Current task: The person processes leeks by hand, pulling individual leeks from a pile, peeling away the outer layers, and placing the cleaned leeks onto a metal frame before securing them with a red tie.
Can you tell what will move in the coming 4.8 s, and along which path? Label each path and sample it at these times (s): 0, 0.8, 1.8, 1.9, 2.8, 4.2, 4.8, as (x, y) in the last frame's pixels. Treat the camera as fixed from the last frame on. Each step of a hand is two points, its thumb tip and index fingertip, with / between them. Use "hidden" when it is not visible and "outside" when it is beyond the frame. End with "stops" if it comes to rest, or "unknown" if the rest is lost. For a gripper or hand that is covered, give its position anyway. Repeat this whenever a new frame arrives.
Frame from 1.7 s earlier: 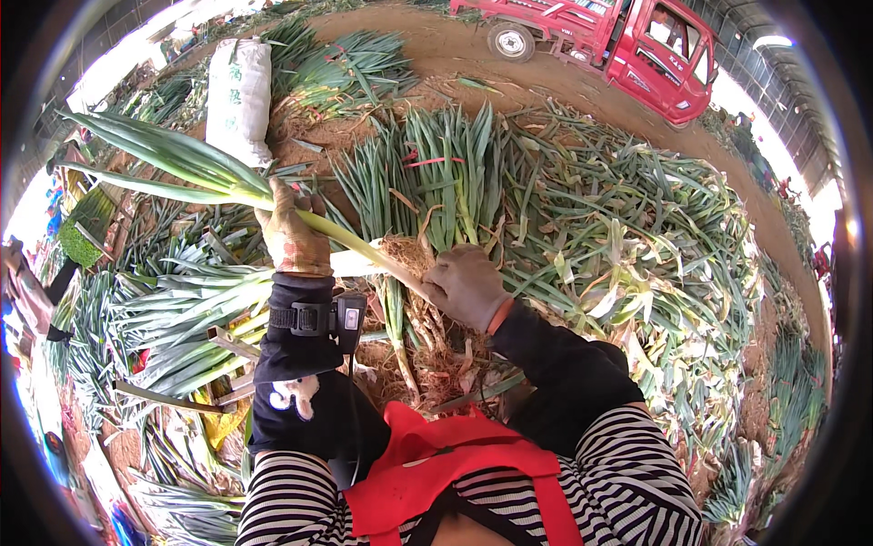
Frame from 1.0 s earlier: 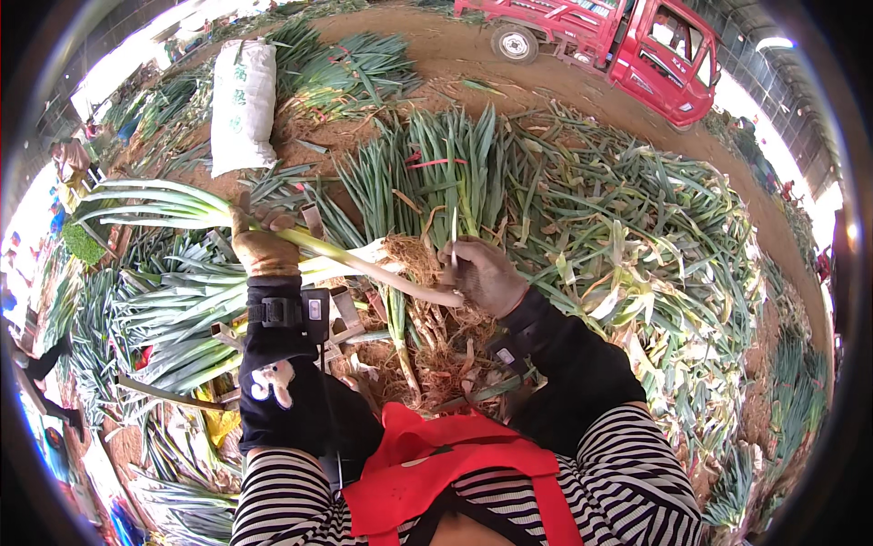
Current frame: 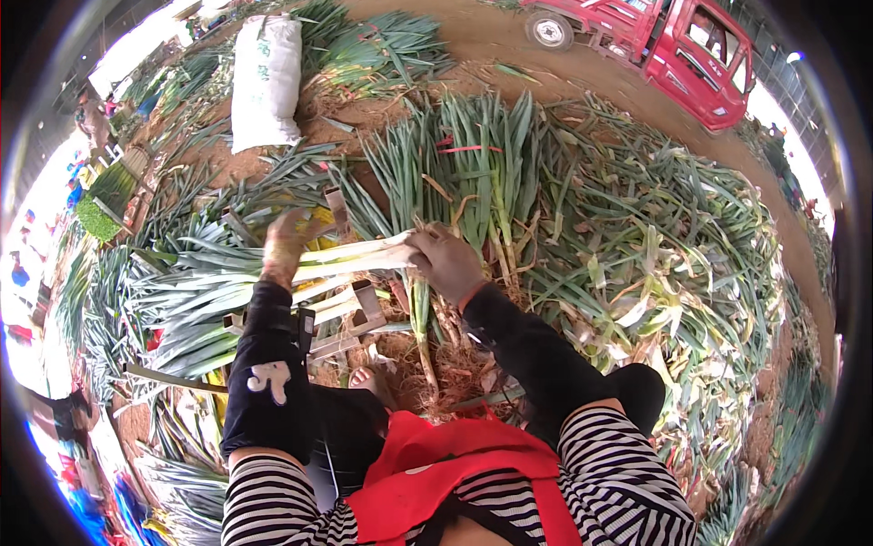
slender leek with green leaves: hidden hidden (472, 256) (471, 250) (528, 147) (442, 176) (348, 177)
left hand: (311, 231)/(300, 208) (354, 251)/(364, 219) (369, 259)/(366, 230) (365, 261)/(361, 233) (455, 190)/(460, 191) (483, 175)/(461, 152) (334, 153)/(337, 124)
right hand: (414, 259)/(411, 246) (470, 312)/(478, 313) (474, 322)/(492, 306) (474, 325)/(493, 310) (615, 216)/(588, 211) (536, 204)/(542, 197) (673, 221)/(685, 218)

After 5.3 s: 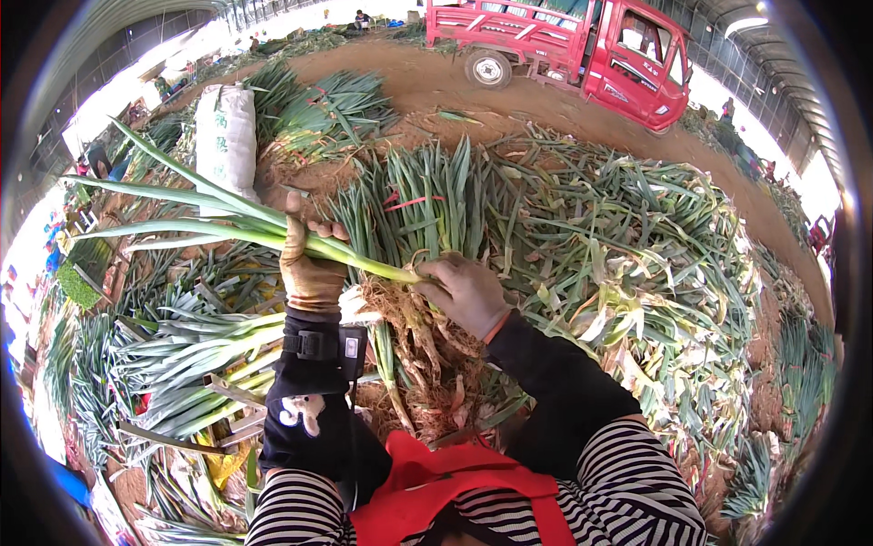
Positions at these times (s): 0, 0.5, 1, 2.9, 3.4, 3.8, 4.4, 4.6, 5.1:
slender leek with green leaves: (306, 242) (300, 241) (294, 242) (248, 339) hidden hidden hidden hidden hidden
large leek with long splayed leaves: hidden hidden hidden hidden (407, 305) (439, 218) (414, 208) (395, 207) (429, 231)
left hand: (290, 223)/(295, 197) (274, 231)/(289, 198) (256, 244)/(284, 210) (255, 335)/(236, 327) (213, 279)/(211, 275) (309, 235)/(315, 235) (407, 203)/(421, 194) (382, 206)/(414, 202) (438, 240)/(444, 242)
right hand: (423, 286)/(431, 271) (413, 282)/(418, 288) (412, 300)/(404, 306) (458, 353)/(461, 344) (423, 355)/(440, 352) (504, 221)/(495, 233) (506, 334)/(493, 335) (475, 324)/(469, 336) (449, 266)/(441, 255)

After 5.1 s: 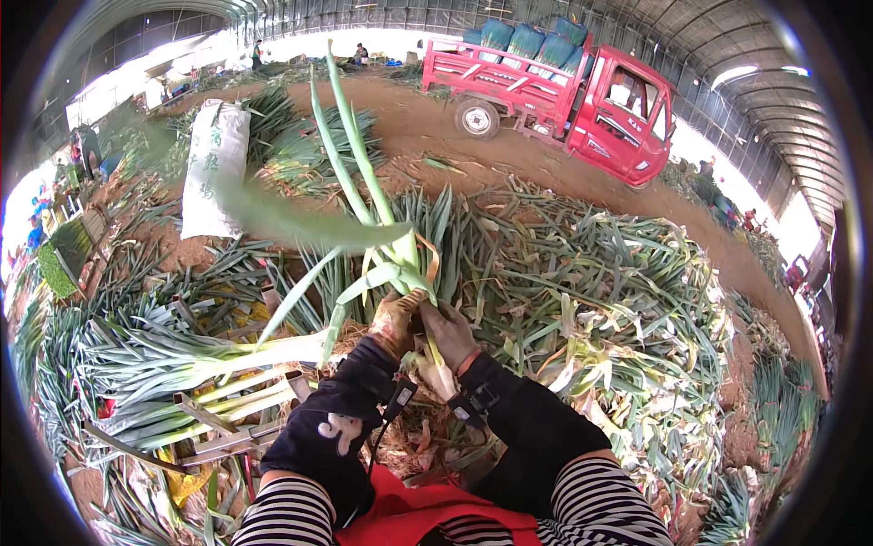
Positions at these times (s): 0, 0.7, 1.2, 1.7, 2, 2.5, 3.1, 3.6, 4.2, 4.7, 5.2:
large leek with long splayed leaves: (409, 277) (310, 255) (405, 310) (349, 286) (354, 287) (346, 273) (380, 286) (380, 290) (363, 287) (340, 278) (362, 261)
left hand: (418, 287)/(422, 289) (325, 241)/(336, 243) (431, 323)/(437, 316) (366, 265)/(376, 270) (356, 260)/(374, 259) (337, 251)/(370, 249) (383, 269)/(406, 273) (383, 266)/(407, 272) (343, 259)/(384, 266) (330, 250)/(366, 251) (357, 257)/(383, 256)
right hand: (425, 313)/(418, 301) (601, 309)/(611, 317) (437, 318)/(437, 298) (580, 304)/(594, 305) (458, 326)/(448, 313) (431, 310)/(438, 310) (412, 323)/(416, 312) (418, 321)/(418, 311) (429, 320)/(449, 296) (407, 347)/(396, 336) (428, 324)/(421, 321)

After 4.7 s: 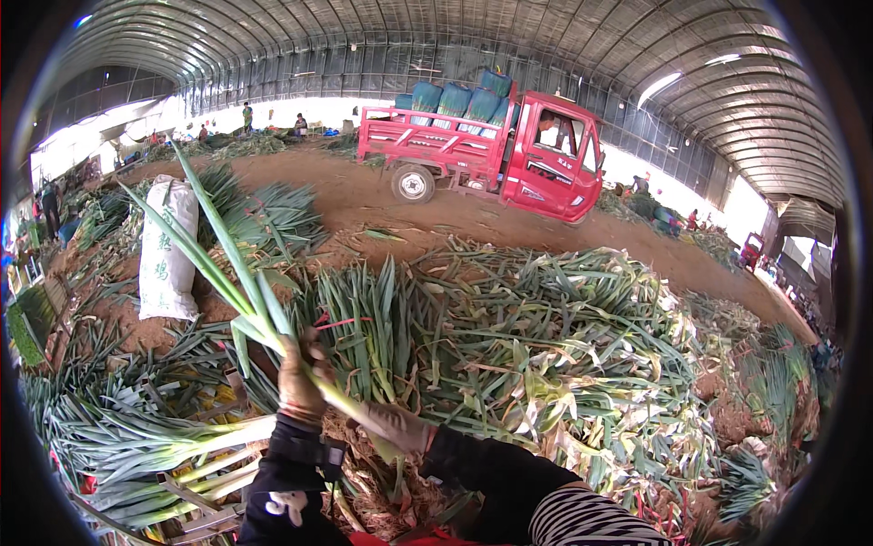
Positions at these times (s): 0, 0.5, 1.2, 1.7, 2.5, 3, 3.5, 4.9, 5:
large leek with long splayed leaves: (295, 362) (312, 345) (230, 362) (234, 338) (262, 330) (318, 331) (330, 344) (337, 347) (336, 352)
left hand: (283, 338)/(314, 335) (307, 342)/(331, 338) (225, 346)/(238, 349) (233, 331)/(243, 325) (274, 333)/(282, 328) (323, 340)/(346, 337) (322, 350)/(338, 352) (332, 352)/(337, 340) (342, 355)/(338, 342)
right hand: (366, 418)/(355, 409) (382, 394)/(375, 393) (383, 480)/(386, 472) (438, 363)/(455, 325) (400, 379)/(410, 358) (366, 366)/(373, 347) (358, 380)/(368, 363) (362, 378)/(347, 386) (358, 382)/(350, 379)

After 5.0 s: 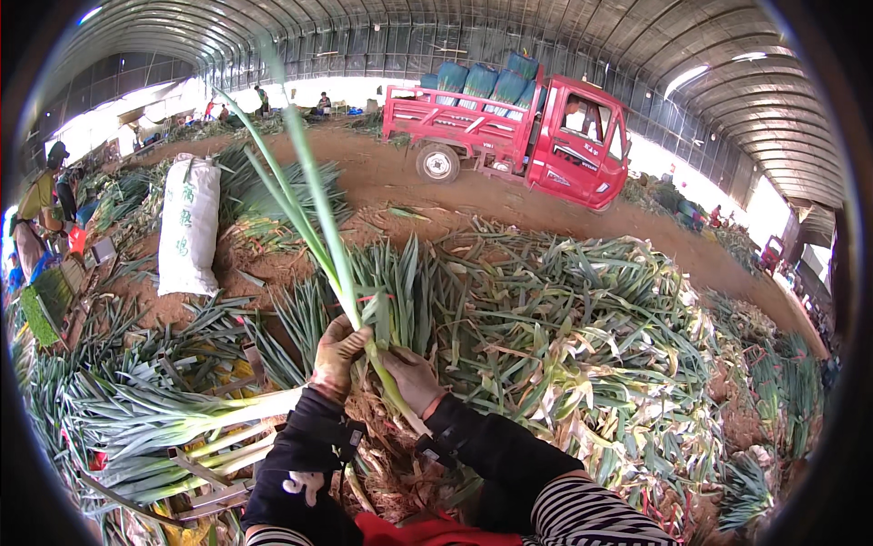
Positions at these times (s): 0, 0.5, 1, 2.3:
large leek with long splayed leaves: (360, 328) (360, 329) (330, 321) (323, 325)
left hand: (366, 330)/(363, 317) (368, 336)/(373, 323) (326, 311)/(337, 306) (329, 321)/(323, 317)
right hand: (381, 359)/(372, 355) (385, 382)/(380, 370) (428, 349)/(421, 354) (382, 392)/(390, 377)

